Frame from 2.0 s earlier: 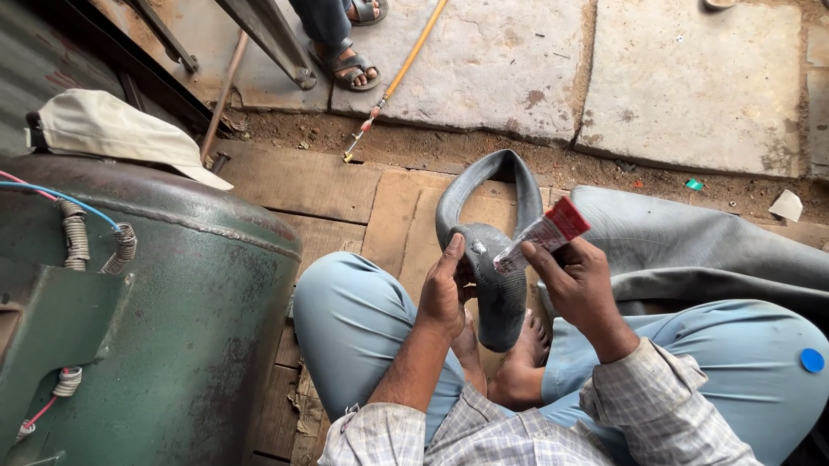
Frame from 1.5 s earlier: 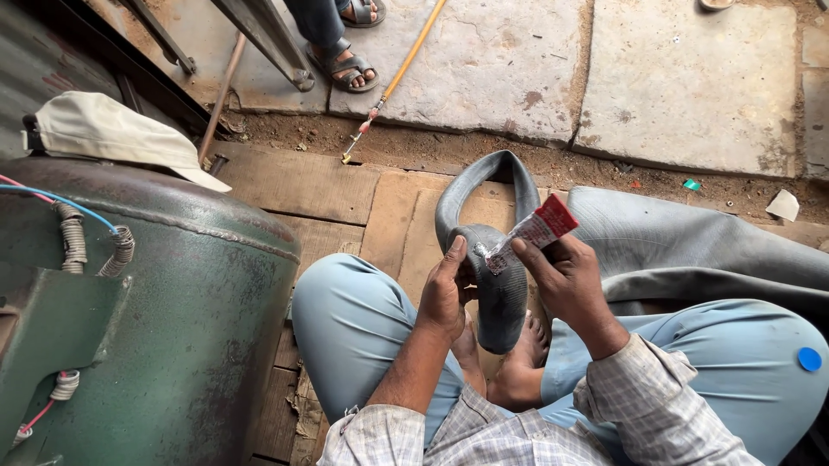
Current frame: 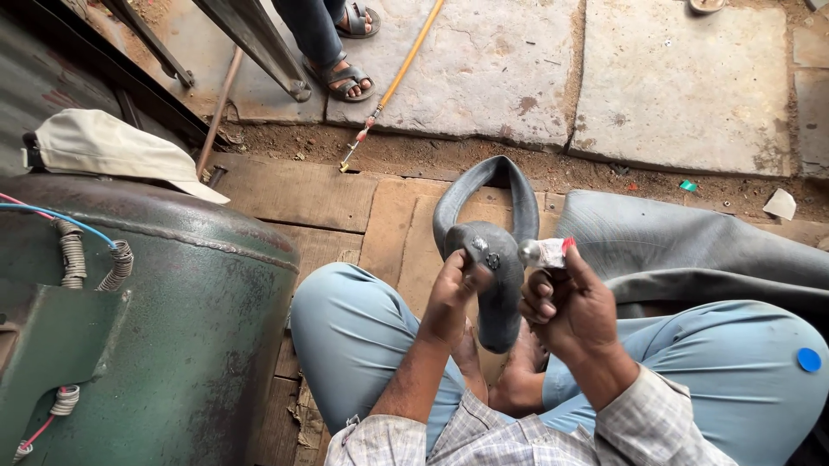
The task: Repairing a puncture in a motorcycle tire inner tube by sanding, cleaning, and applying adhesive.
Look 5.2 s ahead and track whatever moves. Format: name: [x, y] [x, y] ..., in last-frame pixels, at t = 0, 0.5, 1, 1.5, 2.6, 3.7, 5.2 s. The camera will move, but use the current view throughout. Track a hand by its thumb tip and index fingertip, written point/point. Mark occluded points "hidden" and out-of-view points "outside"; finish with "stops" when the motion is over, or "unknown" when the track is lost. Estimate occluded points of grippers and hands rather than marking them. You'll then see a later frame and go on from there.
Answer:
gray rubber inner tube: [491, 252] [495, 243] [508, 253] stops
red and white adhesive tube: [547, 252] [489, 290] [485, 306] [486, 292] [486, 302] [494, 296] [497, 313]
left hand: [476, 266]/[485, 259] [493, 274]/[487, 257] [499, 302]/[504, 270] [497, 303]/[497, 266] [498, 303]/[498, 280] [511, 307]/[508, 283] [501, 319]/[495, 269]
right hand: [578, 244]/[535, 256] [522, 320]/[503, 332] [584, 281]/[575, 274] [555, 264]/[544, 255] [507, 308]/[488, 293] [486, 304]/[511, 293] [514, 313]/[512, 301]

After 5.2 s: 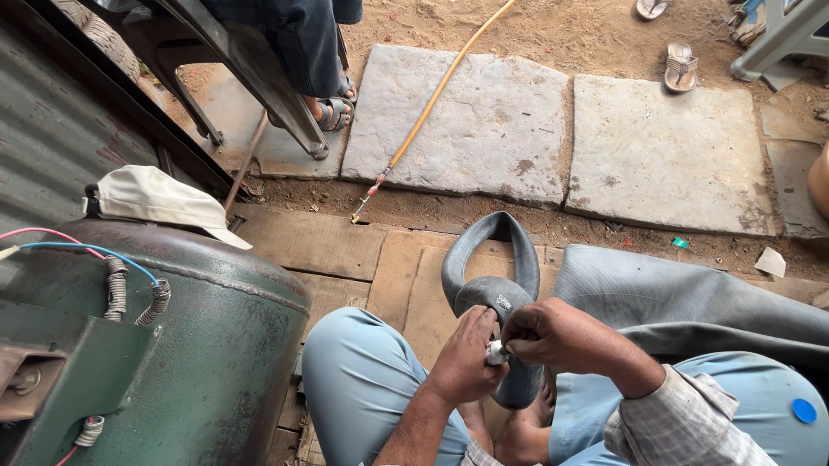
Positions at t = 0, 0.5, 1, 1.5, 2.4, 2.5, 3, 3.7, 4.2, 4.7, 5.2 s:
red and white adhesive tube: [495, 353] [494, 350] [492, 347] [490, 346] [485, 339] [487, 340] [488, 344] [486, 338] [528, 279] [589, 275] [536, 282]
left hand: [499, 359]/[491, 310] [497, 354]/[489, 307] [506, 351]/[486, 305] [493, 350]/[486, 307] [495, 346]/[485, 304] [495, 345]/[485, 305] [492, 347]/[483, 305] [499, 346]/[487, 303] [466, 309]/[485, 308] [457, 301]/[473, 303] [467, 306]/[483, 307]
right hand: [511, 349]/[507, 339] [509, 351]/[516, 340] [507, 354]/[513, 337] [542, 327]/[538, 330] [501, 348]/[500, 331] [502, 348]/[501, 330] [514, 329]/[520, 315] [542, 307]/[544, 283] [568, 279]/[561, 269] [567, 291]/[558, 263] [516, 306]/[516, 290]

